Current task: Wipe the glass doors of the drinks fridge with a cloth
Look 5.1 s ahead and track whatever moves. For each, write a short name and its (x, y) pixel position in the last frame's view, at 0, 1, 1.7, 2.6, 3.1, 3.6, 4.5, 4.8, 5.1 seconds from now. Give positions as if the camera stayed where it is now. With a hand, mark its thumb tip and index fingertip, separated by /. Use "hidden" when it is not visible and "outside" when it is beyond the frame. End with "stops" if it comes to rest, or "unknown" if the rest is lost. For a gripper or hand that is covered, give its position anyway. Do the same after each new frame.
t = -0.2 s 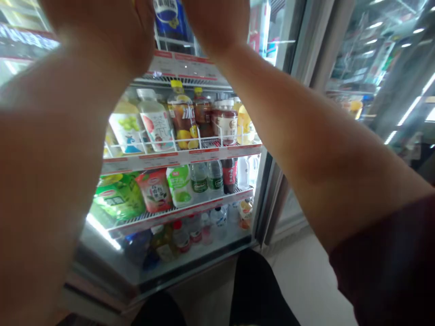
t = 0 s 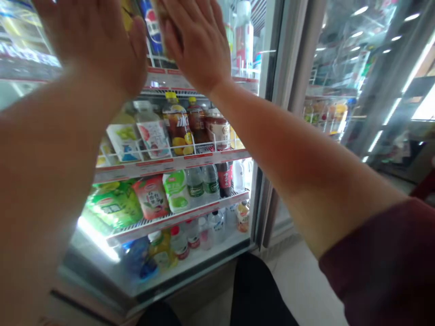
beige patterned cleaning cloth: (163, 18) (159, 63) (148, 76) (159, 45) (184, 92) (207, 92) (92, 62) (96, 59) (125, 95)
left hand: (150, 43)/outside (103, 100)/(54, 27) (98, 95)/(57, 29) (95, 96)/(57, 27) (94, 97)/(53, 25) (98, 96)/(54, 27) (89, 89)/(57, 28) (105, 105)/(68, 43) (130, 125)/(134, 92)
right hand: (170, 15)/outside (179, 82)/(159, 61) (165, 95)/(144, 79) (161, 82)/(146, 59) (210, 107)/(184, 108) (207, 119)/(188, 112) (115, 103)/(91, 82) (115, 105)/(88, 69) (152, 116)/(128, 85)

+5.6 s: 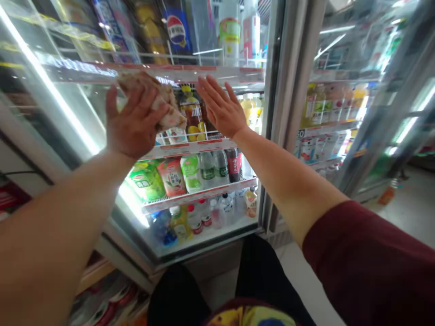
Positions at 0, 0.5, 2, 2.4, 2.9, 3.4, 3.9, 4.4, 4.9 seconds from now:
beige patterned cleaning cloth: (152, 100) (138, 87) (46, 102) (57, 128) (37, 99) (64, 56) (149, 70) (187, 79) (203, 93)
left hand: (163, 124)/(170, 110) (165, 110)/(144, 71) (81, 123)/(39, 83) (89, 147)/(55, 114) (77, 113)/(27, 80) (106, 83)/(72, 33) (167, 97)/(163, 59) (209, 104)/(200, 68) (155, 90)/(131, 48)
right hand: (210, 109)/(191, 87) (211, 108)/(193, 88) (212, 111)/(192, 88) (213, 110)/(194, 89) (213, 111)/(194, 89) (213, 111)/(195, 90) (211, 112)/(195, 93) (205, 113)/(197, 86) (210, 114)/(197, 96)

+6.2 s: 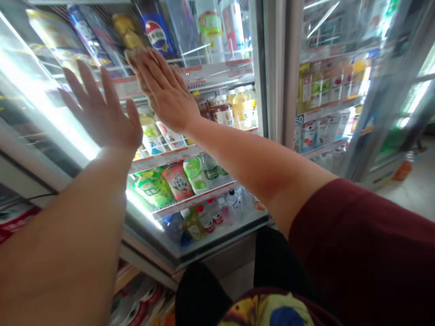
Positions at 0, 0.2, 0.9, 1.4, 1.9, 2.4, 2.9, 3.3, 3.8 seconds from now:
beige patterned cleaning cloth: (143, 67) (147, 97) (180, 94) (214, 106) (230, 101) (239, 85) (245, 74) (224, 63) (187, 77)
right hand: (158, 94)/(142, 72) (167, 105)/(156, 111) (181, 109)/(169, 98) (216, 117)/(204, 99) (231, 116)/(222, 92) (239, 108)/(233, 82) (241, 91)/(241, 65) (219, 82)/(218, 53) (182, 92)/(176, 63)

